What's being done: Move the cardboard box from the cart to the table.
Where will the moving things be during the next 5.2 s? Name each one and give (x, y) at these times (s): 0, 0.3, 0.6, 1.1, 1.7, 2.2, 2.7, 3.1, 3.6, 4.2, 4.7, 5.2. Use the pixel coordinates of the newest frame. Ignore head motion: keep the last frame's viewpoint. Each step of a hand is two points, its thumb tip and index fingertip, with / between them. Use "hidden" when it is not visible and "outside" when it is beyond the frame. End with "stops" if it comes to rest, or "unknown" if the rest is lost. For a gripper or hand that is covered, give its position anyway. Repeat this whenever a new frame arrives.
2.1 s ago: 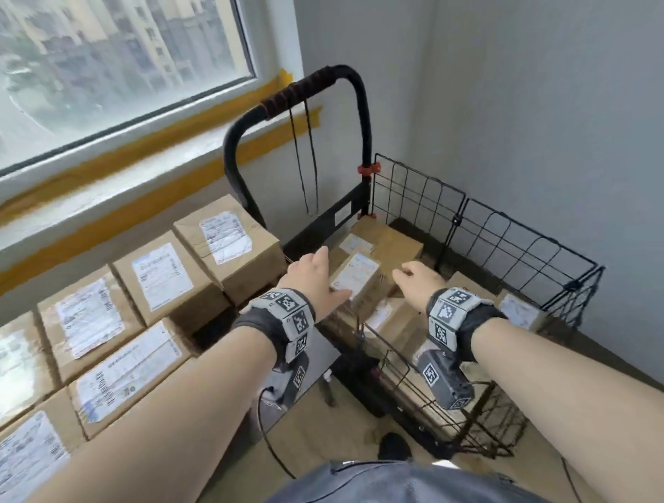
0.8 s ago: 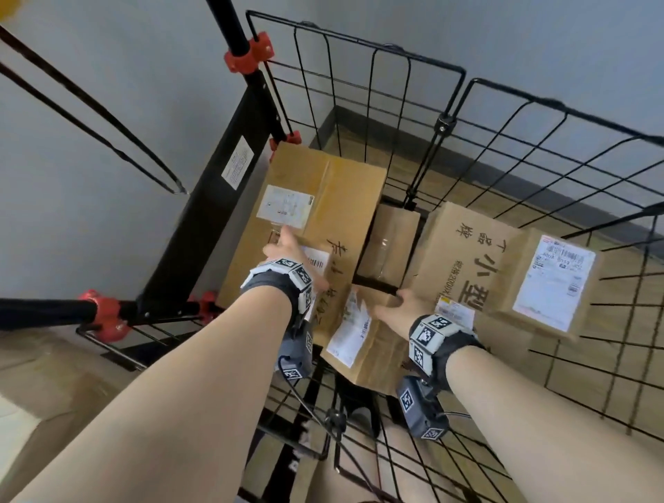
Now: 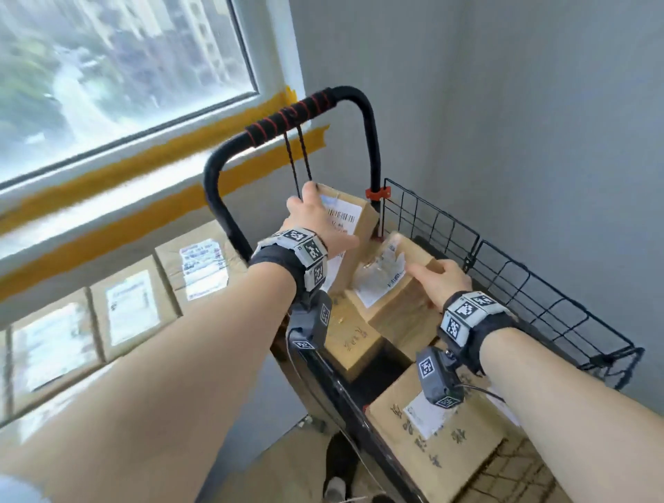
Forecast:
narrow cardboard box with long label: (342, 230) (237, 274) (165, 349) (151, 331) (202, 326) (196, 343) (190, 351) (184, 357) stops
cardboard box with torn label: (392, 285) (317, 311) (253, 383) (238, 386) (219, 418) (219, 418) (216, 422) (212, 424) (214, 408) stops
left hand: (357, 238)/(316, 185) (249, 274)/(190, 221) (174, 344)/(109, 320) (157, 328)/(91, 291) (200, 360)/(186, 288) (176, 368)/(180, 334) (164, 401)/(151, 368) (160, 435)/(139, 418) (240, 392)/(227, 361) (450, 379)/(433, 343) (495, 346)/(490, 324) (451, 340)/(449, 330)
right hand: (404, 263)/(426, 263) (322, 281)/(348, 274) (251, 350)/(279, 334) (256, 379)/(285, 378) (251, 418)/(262, 379) (253, 412)/(263, 393) (254, 415)/(265, 387) (254, 414)/(264, 382) (298, 399)/(326, 375) (527, 410)/(533, 401) (520, 382)/(541, 386) (470, 371)/(533, 383)

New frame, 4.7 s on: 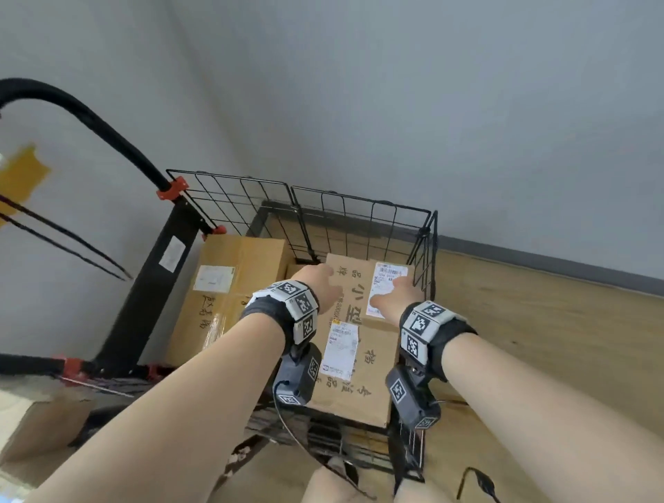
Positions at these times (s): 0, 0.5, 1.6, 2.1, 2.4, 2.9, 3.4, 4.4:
small cardboard box with white label: (388, 289) (388, 283) (364, 285) (294, 258) (128, 363) hidden hidden hidden
left hand: (339, 283)/(331, 264) (319, 291)/(316, 281) (336, 303)/(342, 300) (270, 296)/(263, 274) (133, 420)/(126, 393) unknown
right hand: (374, 297)/(392, 286) (348, 305)/(395, 281) (362, 303)/(376, 302) (306, 283)/(312, 267) (166, 370)/(173, 337) outside unknown

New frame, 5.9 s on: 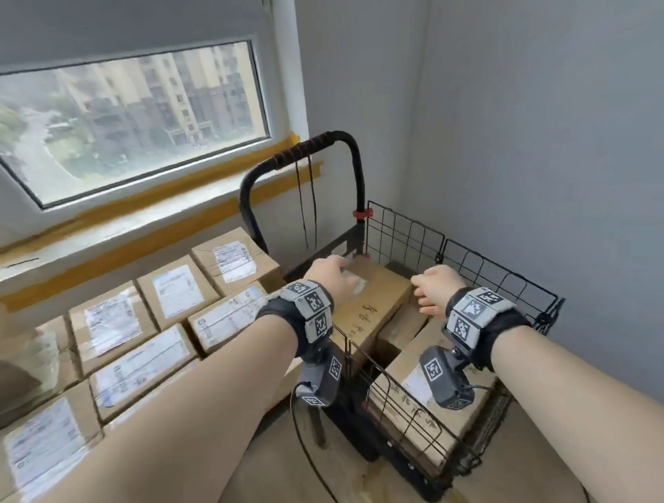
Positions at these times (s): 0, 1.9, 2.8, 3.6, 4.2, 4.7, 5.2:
cardboard box with clear tape: (403, 327) (402, 327) (411, 285) (367, 219) (52, 377) outside outside
left hand: (356, 273)/(346, 254) (396, 335)/(390, 340) (404, 301)/(401, 306) (333, 238)/(329, 252) (7, 429)/(14, 446) outside outside
right hand: (412, 283)/(415, 282) (407, 305)/(410, 308) (418, 263)/(425, 262) (397, 206)/(401, 203) (101, 319)/(111, 293) outside/(11, 365) (5, 472)/(36, 425)

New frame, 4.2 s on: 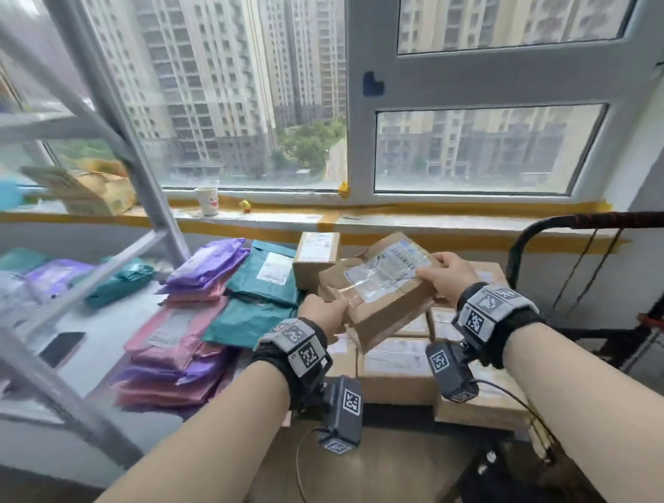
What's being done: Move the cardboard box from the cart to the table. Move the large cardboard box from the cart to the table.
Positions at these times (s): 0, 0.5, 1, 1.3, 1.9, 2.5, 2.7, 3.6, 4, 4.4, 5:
cardboard box with clear tape: (380, 287) (318, 313) (318, 313) (311, 305) (312, 304) (303, 291) (296, 300) stops
left hand: (354, 299)/(342, 310) (280, 329)/(278, 335) (288, 317)/(289, 309) (286, 308)/(281, 296) (275, 307)/(273, 291) (320, 310)/(328, 294) (364, 317)/(376, 308) outside outside outside (593, 412)/(562, 400)
right hand: (415, 271)/(422, 260) (329, 295)/(345, 270) (319, 321)/(331, 309) (311, 314)/(328, 292) (316, 314)/(343, 294) (363, 333)/(376, 328) (404, 348)/(408, 347) outside outside outside outside

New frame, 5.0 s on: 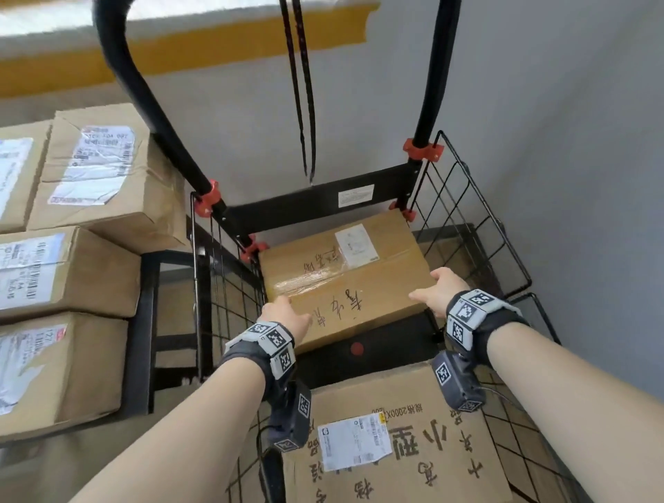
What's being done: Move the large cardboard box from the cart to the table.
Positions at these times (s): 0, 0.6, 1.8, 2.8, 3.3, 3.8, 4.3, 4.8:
large taped cardboard box with handwriting: (344, 277) (343, 276) (354, 250) (257, 38) outside outside outside (41, 111)
left hand: (308, 313)/(288, 299) (309, 325)/(275, 323) (289, 326)/(219, 301) unknown
right hand: (410, 295)/(432, 275) (392, 298)/(431, 270) (436, 293)/(508, 273) unknown

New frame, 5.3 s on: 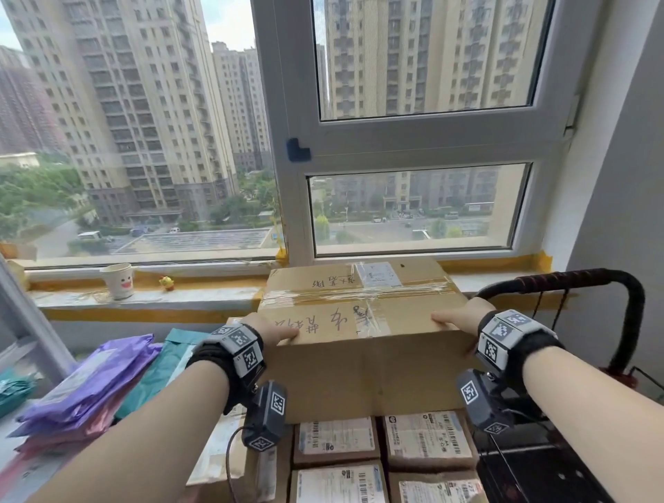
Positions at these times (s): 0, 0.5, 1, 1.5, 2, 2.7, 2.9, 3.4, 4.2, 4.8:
large taped cardboard box with handwriting: (361, 324) (364, 324) (365, 322) (373, 318) (344, 318) (344, 318) (344, 318) (344, 318) (344, 318) hidden
left hand: (299, 328)/(271, 331) (296, 332)/(273, 334) (301, 328)/(271, 324) (325, 325)/(301, 314) (466, 358)/(437, 331) outside outside outside outside outside
right hand: (431, 314)/(463, 313) (431, 313)/(467, 309) (437, 322)/(467, 315) (458, 334)/(481, 331) (620, 385)/(656, 384) outside outside outside outside outside

